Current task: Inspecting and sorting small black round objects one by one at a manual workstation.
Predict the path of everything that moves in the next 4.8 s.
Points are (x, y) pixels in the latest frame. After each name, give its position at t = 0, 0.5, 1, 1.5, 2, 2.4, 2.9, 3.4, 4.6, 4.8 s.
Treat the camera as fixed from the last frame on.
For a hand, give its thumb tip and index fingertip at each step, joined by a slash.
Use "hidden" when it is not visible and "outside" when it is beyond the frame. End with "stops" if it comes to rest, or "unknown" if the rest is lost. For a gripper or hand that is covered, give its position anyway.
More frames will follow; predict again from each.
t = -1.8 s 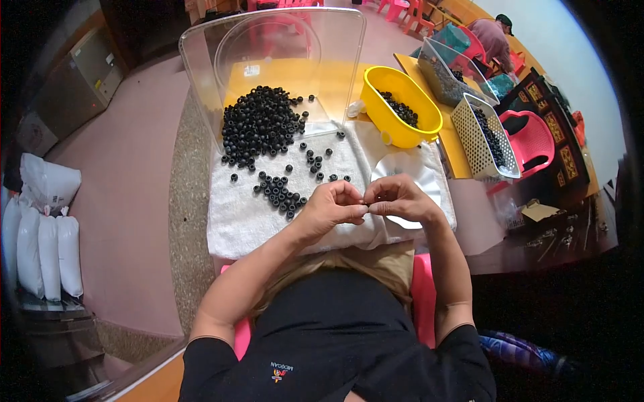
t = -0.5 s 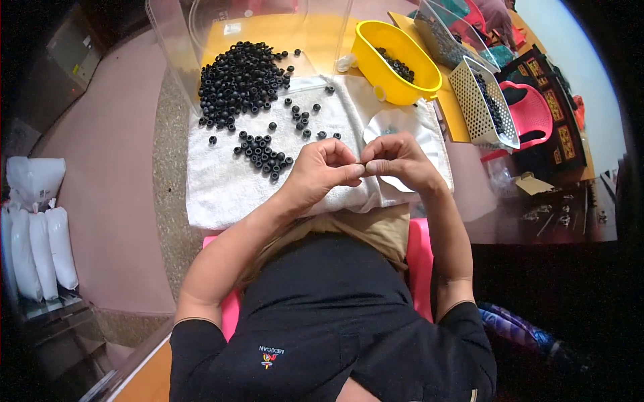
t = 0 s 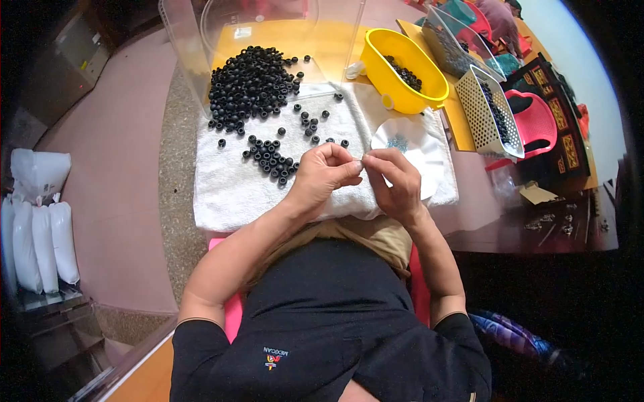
small black round bead: (325, 114) (325, 114) (325, 114) (325, 114) (332, 118) (349, 154) (352, 156) (355, 161) (356, 163) hidden
left hand: (358, 164)/(352, 162) (362, 169)/(353, 167) (359, 161)/(356, 160) (371, 177)/(365, 176) (356, 159)/(351, 158) (348, 153)/(343, 150) (350, 156)/(347, 153) (354, 161)/(351, 160) stops
right hand: (371, 168)/(368, 157) (362, 175)/(368, 156) (412, 123)/(417, 112) (348, 124)/(345, 116) (338, 125)/(333, 115) (353, 164)/(352, 146) (356, 166)/(358, 150) (357, 171)/(359, 157) (357, 173)/(363, 158) (358, 175)/(365, 161)

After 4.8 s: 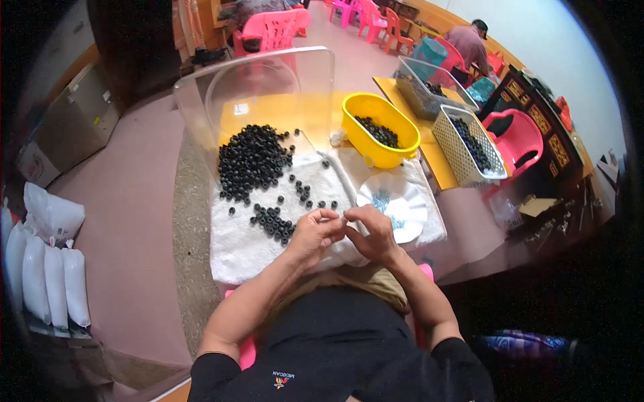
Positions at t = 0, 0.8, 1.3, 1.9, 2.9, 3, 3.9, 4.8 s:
right hand: (346, 227)/(349, 215) (400, 196)/(396, 189) (398, 200)/(393, 196) (400, 204)/(396, 201) (400, 198)/(398, 193) stops

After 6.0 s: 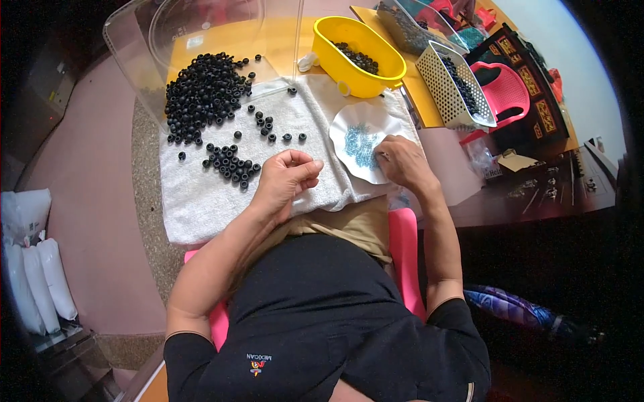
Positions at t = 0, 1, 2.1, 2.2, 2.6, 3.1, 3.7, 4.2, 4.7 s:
small black round bead: (292, 91) (292, 91) (292, 91) (292, 91) (292, 91) (292, 91) (292, 91) (295, 97) (294, 105)
left hand: (318, 163)/(312, 163) (318, 163)/(312, 164) (332, 173)/(328, 169) (333, 174)/(329, 170) (333, 173)/(329, 169) (327, 163)/(321, 163) (315, 150)/(309, 151) stops
right hand: (384, 157)/(381, 154) (388, 150)/(386, 144) (342, 169)/(340, 171) (343, 168)/(341, 172) (342, 165)/(338, 168) (330, 173)/(328, 159) (301, 98)/(302, 91) (304, 101)/(304, 96) (302, 104)/(300, 102)

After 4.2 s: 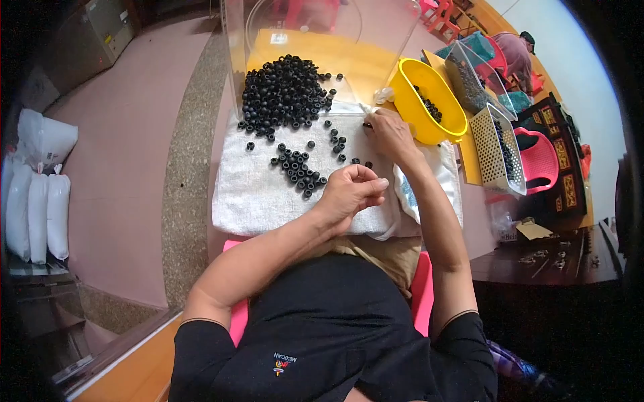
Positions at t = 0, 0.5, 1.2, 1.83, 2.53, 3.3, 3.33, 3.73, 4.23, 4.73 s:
right hand: (372, 130)/(372, 126) (370, 133)/(369, 131) (366, 141)/(359, 136) (367, 155)/(365, 150) (373, 173)/(370, 169) (395, 182)/(393, 175) (395, 183)/(393, 176) (395, 191)/(391, 186) (387, 190)/(386, 181) (381, 195)/(393, 172)

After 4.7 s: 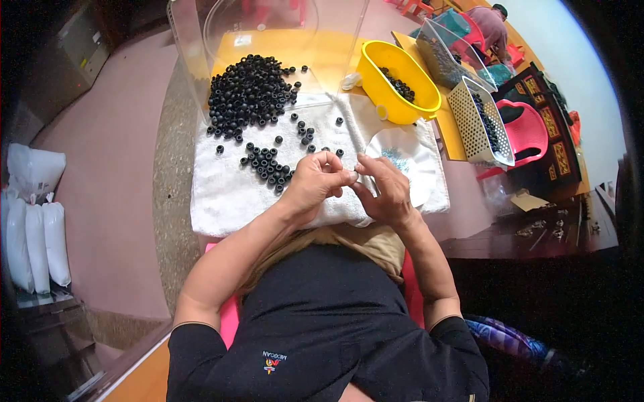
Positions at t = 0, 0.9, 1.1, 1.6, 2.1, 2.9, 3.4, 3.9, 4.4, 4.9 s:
small black round bead: (339, 121) (339, 121) (339, 121) (336, 152) (340, 158) (347, 166) hidden hidden hidden hidden
left hand: (351, 174)/(340, 171) (351, 171)/(346, 169) (354, 169)/(348, 168) (334, 151)/(330, 149) (336, 154)/(334, 153) (338, 161)/(336, 159) (353, 176)/(350, 168) (350, 180)/(350, 171) (351, 176)/(347, 173) (351, 176)/(346, 175)
right hand: (354, 181)/(361, 156) (358, 106)/(355, 95) (351, 125)/(343, 117) (335, 161)/(335, 140) (336, 167)/(342, 152) (344, 171)/(349, 157) (350, 187)/(345, 167) (349, 189)/(347, 169) (416, 160)/(412, 153) (413, 162)/(408, 156)

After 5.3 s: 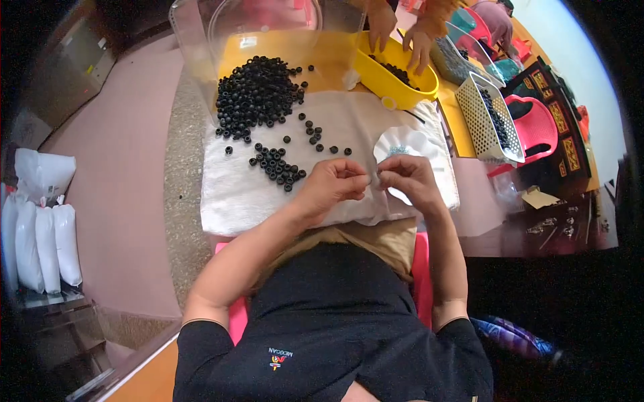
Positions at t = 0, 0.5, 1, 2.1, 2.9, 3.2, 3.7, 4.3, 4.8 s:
left hand: (366, 179)/(364, 176) (366, 178)/(365, 176) (361, 164)/(361, 164) (353, 157)/(352, 154) (349, 159)/(348, 157) stops
right hand: (383, 177)/(379, 174) (374, 182)/(371, 178) (380, 158)/(375, 161) (303, 94)/(302, 91) (297, 77)/(297, 71) (298, 77)/(299, 73) (295, 76)/(286, 62) (296, 76)/(291, 66) (297, 79)/(292, 76)

